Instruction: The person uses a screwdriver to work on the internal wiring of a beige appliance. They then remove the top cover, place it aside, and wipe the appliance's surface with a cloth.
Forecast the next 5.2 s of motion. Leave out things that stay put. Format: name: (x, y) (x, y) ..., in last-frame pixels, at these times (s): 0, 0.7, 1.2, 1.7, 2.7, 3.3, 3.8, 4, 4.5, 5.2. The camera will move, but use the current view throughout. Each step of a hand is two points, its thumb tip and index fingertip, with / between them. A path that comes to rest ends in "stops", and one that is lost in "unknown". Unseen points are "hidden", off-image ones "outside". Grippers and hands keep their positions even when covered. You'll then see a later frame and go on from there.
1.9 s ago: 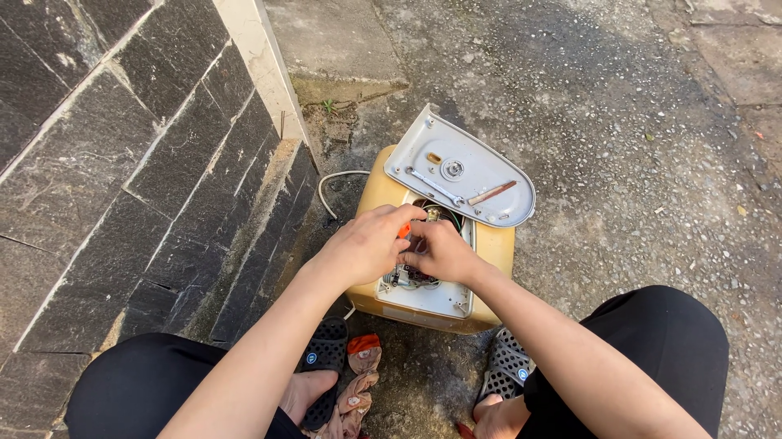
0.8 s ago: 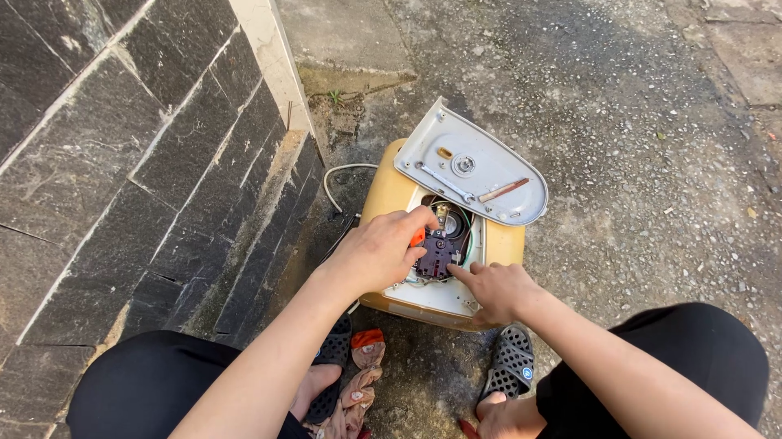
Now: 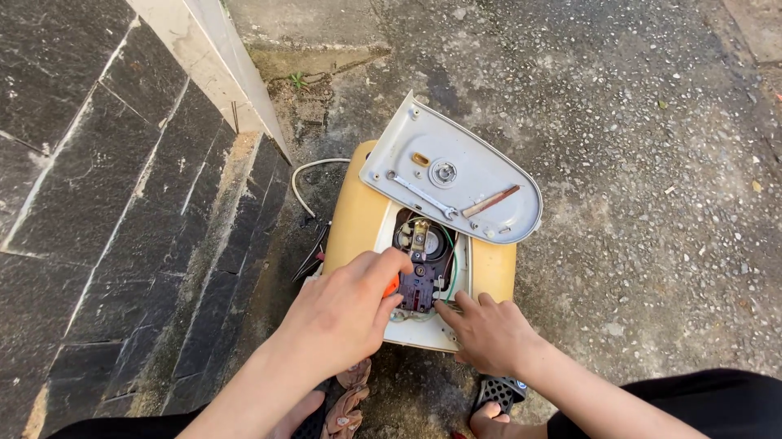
orange and blue screwdriver: (392, 285) (392, 291) (388, 290) (386, 289) (386, 287) (387, 288) (382, 246) (418, 268) (527, 215) (671, 163)
left hand: (389, 297)/(398, 270) (392, 306)/(398, 280) (388, 305)/(393, 277) (389, 304)/(392, 274) (387, 305)/(388, 271) (389, 308)/(390, 274) (370, 278)/(340, 257) (415, 280)/(398, 258) (386, 259)/(379, 246) (434, 221)/(434, 236)
right hand: (455, 355)/(442, 297) (497, 245)/(498, 242) (521, 241)/(518, 236) (514, 243)/(524, 236) (465, 316)/(466, 310) (468, 291)/(473, 292) (454, 301)/(458, 293) (465, 321)/(459, 305) (525, 247)/(526, 244) (691, 157)/(659, 185)

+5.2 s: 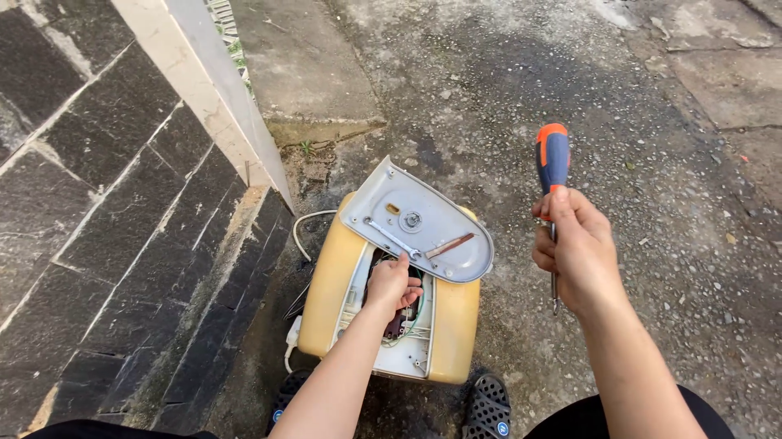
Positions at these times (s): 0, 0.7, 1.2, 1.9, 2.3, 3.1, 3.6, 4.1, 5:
orange and blue screwdriver: (553, 195) (497, 223) (455, 247) (462, 258) (463, 255) (445, 261) (442, 257) (454, 261) (551, 216)
gray plastic appliance cover: (417, 226) (384, 274) (383, 284) (383, 284) (383, 284) (386, 283) (394, 287) (397, 297) (479, 241)
small silver wrench: (391, 238) (354, 264) (353, 270) (353, 270) (353, 270) (353, 270) (357, 263) (346, 266) (419, 213)
left hand: (402, 256)/(406, 271) (350, 290)/(348, 308) (368, 331)/(366, 312) (362, 345)/(369, 337) (370, 340)/(372, 324) (375, 313)/(375, 303) (391, 296)/(392, 286) (407, 298)/(400, 287) (336, 373)/(331, 343)
right hand: (566, 190)/(548, 213) (511, 212)/(485, 245) (471, 233)/(461, 272) (485, 228)/(472, 269) (486, 225)/(472, 266) (415, 285)/(436, 283) (429, 281)/(440, 278) (433, 286)/(451, 277) (538, 230)/(566, 231)

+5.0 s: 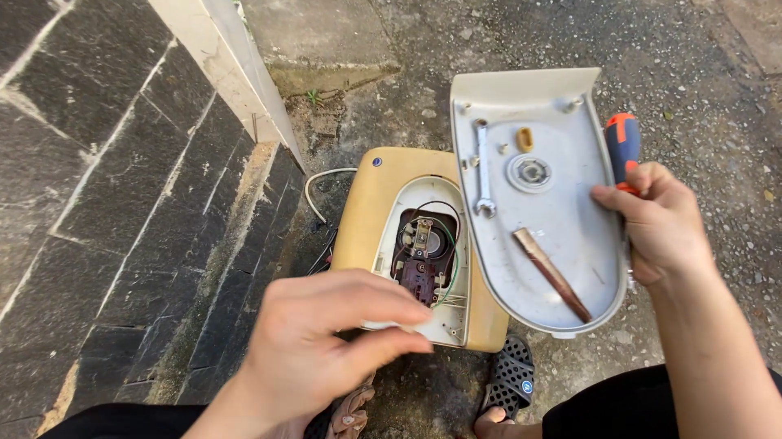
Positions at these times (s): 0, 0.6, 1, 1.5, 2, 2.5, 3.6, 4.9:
orange and blue screwdriver: (626, 174) (693, 161) (693, 164) (688, 166) (695, 169) (698, 165) (704, 162) (704, 159)
gray plastic appliance cover: (538, 201) (600, 173) (601, 170) (600, 165) (605, 168) (603, 171) (605, 164) (606, 161)
small silver wrench: (483, 168) (543, 133) (547, 129) (552, 126) (563, 127) (565, 131) (570, 128) (570, 126)
small white plastic knob: (425, 324) (366, 261) (372, 260) hidden hidden hidden hidden (447, 278)
left hand: (421, 350)/(420, 318) (363, 282)/(360, 257) (370, 271)/(377, 251) (404, 304)/(415, 264) (402, 282)/(411, 265) (414, 283)/(416, 272) (415, 270)/(422, 259) (443, 289)/(450, 276)
right hand: (606, 190)/(643, 191) (673, 174)/(712, 171) (674, 174)/(712, 178) (673, 175)/(707, 178) (678, 176)/(713, 179) (677, 176)/(715, 180) (680, 172)/(722, 178) (684, 167)/(724, 176)

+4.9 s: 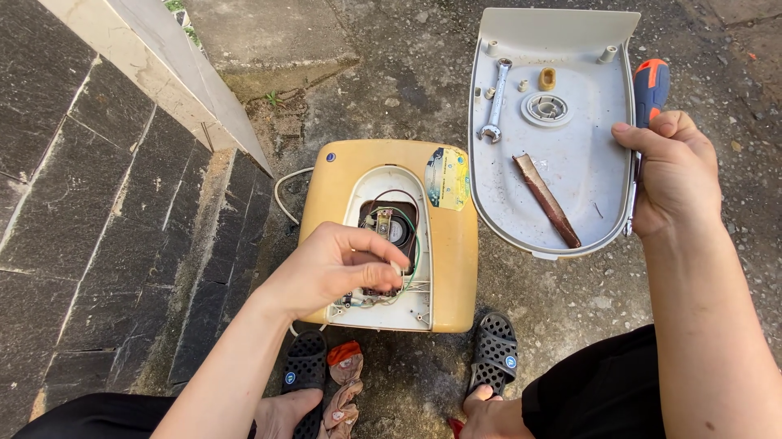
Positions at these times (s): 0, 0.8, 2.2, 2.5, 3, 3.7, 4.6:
small white plastic knob: (396, 270) hidden hidden hidden (387, 255) hidden hidden
left hand: (392, 281)/(400, 268) (379, 259)/(380, 254) (383, 255)/(380, 255) (378, 262)/(379, 255) (384, 259)/(382, 255) (384, 260)/(379, 261) (380, 263)/(385, 255)

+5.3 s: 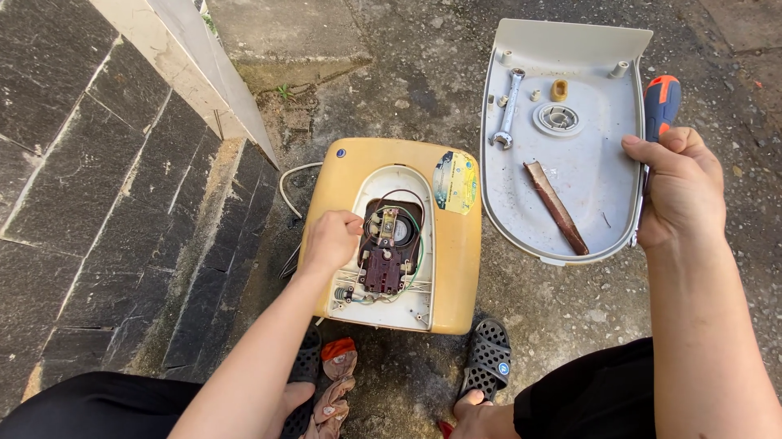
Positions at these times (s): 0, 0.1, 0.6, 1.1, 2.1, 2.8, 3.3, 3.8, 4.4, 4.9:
orange and blue screwdriver: (657, 134) (652, 134) (624, 124) (615, 118) (482, 192) (439, 219) (431, 229) (440, 223) (428, 225) (442, 216)
gray plastic appliance cover: (561, 141) (559, 146) (542, 146) (527, 140) (403, 233) (363, 252) (356, 269) (362, 261) (354, 273) (364, 255)
small silver wrench: (510, 109) (501, 108) (469, 92) (464, 73) (303, 206) (224, 240) (219, 288) stops
left hand: (350, 243)/(363, 227) (349, 256)/(372, 236) (365, 255)/(387, 251) (397, 264)/(395, 256) (340, 221)/(346, 192) (312, 212)/(310, 212) (332, 208)/(336, 204) (319, 196)/(323, 183) (338, 227)/(338, 218) (280, 158)/(299, 165)
right hand: (639, 146)/(675, 152) (635, 148)/(672, 152) (612, 139)/(643, 141) (597, 133)/(630, 134) (461, 204)/(495, 212) (419, 231)/(451, 234) (413, 249)/(442, 246) (420, 242)/(449, 241) (409, 249)/(439, 246) (422, 230)/(452, 231)

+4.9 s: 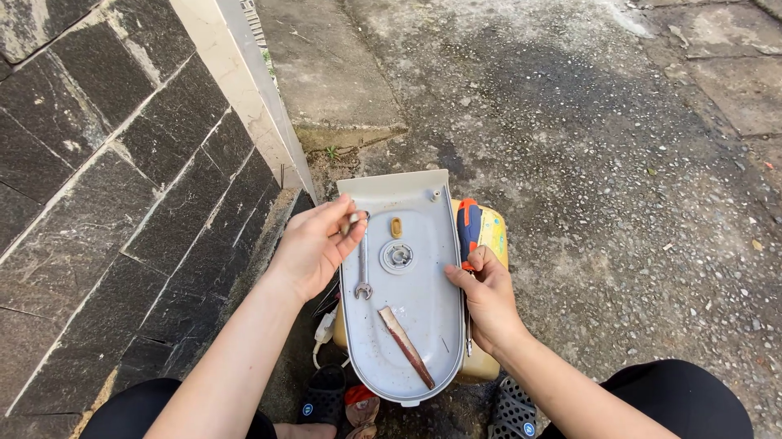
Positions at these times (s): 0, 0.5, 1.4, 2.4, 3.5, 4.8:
orange and blue screwdriver: (468, 254) (465, 252) (474, 250) (483, 246) (483, 255) (508, 261)
gray plastic appliance cover: (400, 285) (397, 287) (403, 280) (395, 278) (386, 287) (409, 300)
small silver wrench: (363, 256) (361, 258) (352, 241) hidden (304, 237) (326, 248)
left hand: (342, 199)/(354, 206) (374, 249)/(348, 255) (341, 226)/(341, 237) (345, 236)/(351, 259) (328, 230)/(336, 254) (354, 225)/(347, 278)
right hand: (451, 265)/(477, 267) (446, 265)/(474, 267) (455, 264)/(486, 267) (476, 267)/(501, 273) (517, 228)/(475, 236) (520, 213)/(500, 266)

